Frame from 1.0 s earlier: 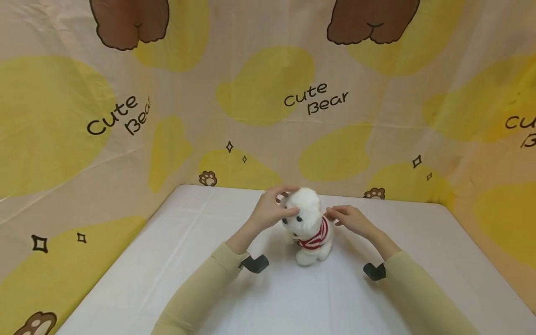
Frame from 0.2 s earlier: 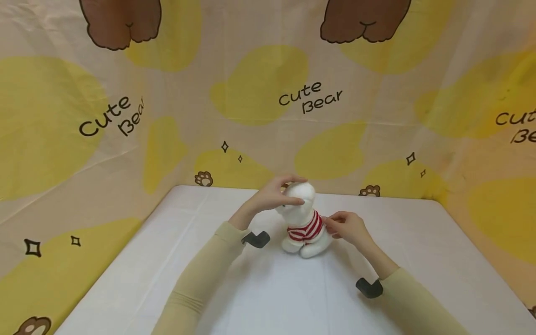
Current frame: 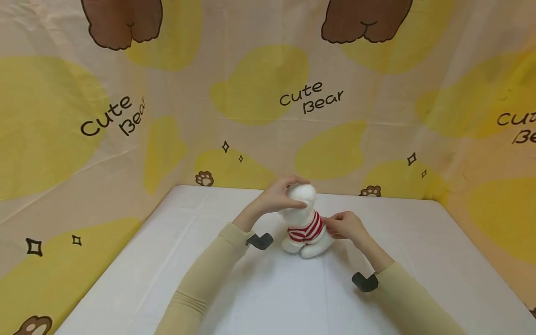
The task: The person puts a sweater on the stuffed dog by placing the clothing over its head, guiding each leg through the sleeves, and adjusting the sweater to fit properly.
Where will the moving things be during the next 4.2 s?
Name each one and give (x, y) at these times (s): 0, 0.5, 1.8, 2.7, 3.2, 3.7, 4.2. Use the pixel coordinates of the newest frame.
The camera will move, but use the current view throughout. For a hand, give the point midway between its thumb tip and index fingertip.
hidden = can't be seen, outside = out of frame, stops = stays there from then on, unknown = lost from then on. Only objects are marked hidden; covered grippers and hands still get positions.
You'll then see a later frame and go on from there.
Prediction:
right hand: (322, 223) (337, 232) (317, 248) (325, 219) (326, 224) (320, 222) unknown

